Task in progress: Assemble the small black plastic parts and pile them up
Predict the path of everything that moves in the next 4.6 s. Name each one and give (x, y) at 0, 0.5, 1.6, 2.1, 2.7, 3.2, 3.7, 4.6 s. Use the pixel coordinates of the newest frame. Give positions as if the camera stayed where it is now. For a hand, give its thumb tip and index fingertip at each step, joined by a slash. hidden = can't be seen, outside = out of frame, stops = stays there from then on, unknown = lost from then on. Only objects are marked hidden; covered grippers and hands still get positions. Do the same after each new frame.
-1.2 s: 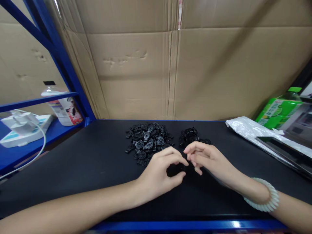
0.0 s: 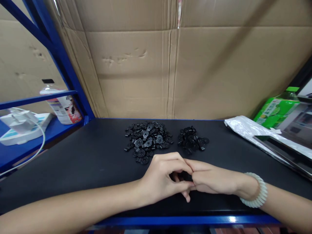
small black plastic part: (186, 176) (189, 170) hidden hidden hidden hidden hidden hidden
small black plastic part: hidden hidden hidden hidden (177, 165) (182, 167) (185, 174) hidden
left hand: (195, 186)/(194, 177) (182, 174)/(183, 178) (183, 185)/(184, 166) (176, 174)/(181, 165) (178, 170)/(183, 165) (184, 173)/(189, 166) (187, 182)/(191, 177) (177, 161)/(176, 147)
right hand: (185, 186)/(180, 177) (188, 178)/(181, 171) (193, 144)/(186, 137) (188, 154)/(182, 153) (183, 160)/(180, 155) (186, 175)/(174, 164) (191, 178)/(181, 174) (195, 152)/(184, 141)

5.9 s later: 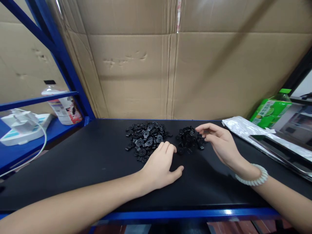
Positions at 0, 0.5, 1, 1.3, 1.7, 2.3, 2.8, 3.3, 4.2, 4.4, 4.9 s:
small black plastic part: hidden hidden (181, 161) (182, 162) (179, 150) (177, 152) (183, 158) (178, 153) (180, 157) (184, 165) (185, 172)
left hand: (181, 168)/(178, 155) (180, 170)/(183, 165) (187, 168)/(188, 158) (188, 172)/(190, 159) (180, 153)/(182, 148) (181, 157)/(183, 150) (187, 164)/(188, 156) (183, 160)/(183, 151) (186, 165)/(185, 156) (191, 174)/(191, 164) (189, 178)/(191, 177)
right hand: (206, 139)/(197, 130) (200, 144)/(193, 141) (183, 158)/(175, 157) (182, 166)/(174, 162) (184, 162)/(174, 153) (184, 155)/(175, 152) (185, 157)/(175, 158) (185, 151)/(183, 159) (188, 165)/(174, 150) (188, 171)/(175, 162) (191, 177)/(182, 172)

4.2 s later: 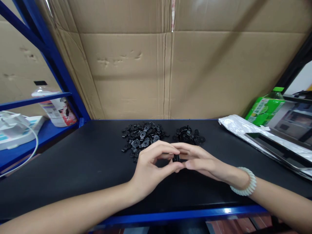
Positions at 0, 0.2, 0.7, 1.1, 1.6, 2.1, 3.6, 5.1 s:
small black plastic part: (176, 158) (180, 166) (181, 173) (181, 172) (180, 160) hidden hidden hidden
small black plastic part: hidden hidden hidden hidden hidden hidden (178, 163) (177, 150)
left hand: (182, 166)/(181, 156) (188, 175)/(187, 164) (186, 179)/(188, 178) (185, 181)/(187, 176) (170, 156)/(174, 157) (174, 173)/(183, 172) (183, 169)/(186, 162) (169, 147)/(170, 143)
right hand: (184, 166)/(170, 151) (185, 172)/(171, 163) (188, 177)/(178, 173) (188, 178)/(177, 173) (182, 168)/(170, 150) (197, 134)/(192, 123) (180, 163)/(171, 163) (180, 163)/(171, 139)

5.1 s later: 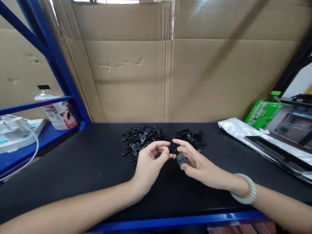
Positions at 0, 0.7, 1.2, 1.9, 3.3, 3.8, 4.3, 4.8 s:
small black plastic part: hidden hidden hidden hidden (178, 167) (181, 167) (177, 155) hidden
left hand: (170, 150)/(171, 147) (180, 190)/(180, 171) (190, 227)/(177, 170) (185, 193)/(181, 174) (185, 176)/(184, 166) (185, 174)/(186, 166) (170, 152)/(171, 148) (154, 135)/(156, 130)
right hand: (181, 167)/(172, 143) (193, 142)/(187, 135) (185, 157)/(177, 155) (185, 159)/(178, 160) (180, 164)/(169, 167) (182, 162)/(172, 172) (184, 158)/(171, 147) (194, 135)/(192, 128)

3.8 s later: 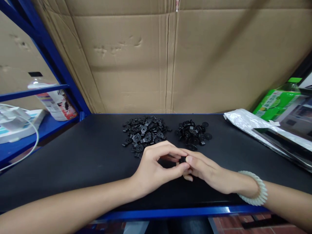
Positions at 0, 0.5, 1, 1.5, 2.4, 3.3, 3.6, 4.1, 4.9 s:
small black plastic part: (183, 160) (179, 147) hidden hidden hidden hidden hidden hidden hidden
small black plastic part: hidden hidden hidden hidden hidden (181, 166) (182, 168) (182, 158) hidden
left hand: (188, 167)/(189, 159) (171, 143)/(172, 140) (153, 126)/(156, 119) (150, 167)/(156, 165) (174, 159)/(176, 153) (185, 173)/(188, 163) (186, 174)/(190, 167) (175, 153)/(179, 150) (176, 174)/(176, 152)
right hand: (184, 154)/(173, 164) (187, 151)/(173, 138) (197, 126)/(196, 118) (199, 130)/(198, 130) (187, 150)/(185, 147) (181, 166)/(177, 168) (183, 174)/(180, 173) (186, 171)/(176, 159) (197, 134)/(192, 120)

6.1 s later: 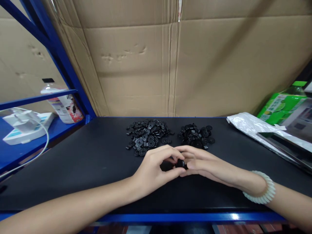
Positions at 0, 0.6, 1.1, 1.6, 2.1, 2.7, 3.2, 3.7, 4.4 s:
small black plastic part: (181, 164) (184, 171) (185, 158) hidden hidden hidden hidden hidden hidden
small black plastic part: hidden hidden hidden hidden hidden (176, 158) (184, 165) (186, 171) (187, 175)
left hand: (184, 171)/(186, 163) (189, 175)/(194, 167) (177, 160)/(183, 155) (171, 159)/(174, 145) (172, 163)/(180, 158) (178, 162)/(180, 155) (187, 173)/(190, 161) (189, 177)/(198, 167) (189, 179)/(196, 174)
right hand: (184, 165)/(173, 153) (189, 177)/(168, 160) (186, 166)/(173, 153) (200, 141)/(192, 128) (207, 143)/(199, 142) (193, 155)/(187, 151) (183, 164)/(183, 171) (186, 178)/(174, 165) (187, 180)/(181, 176)

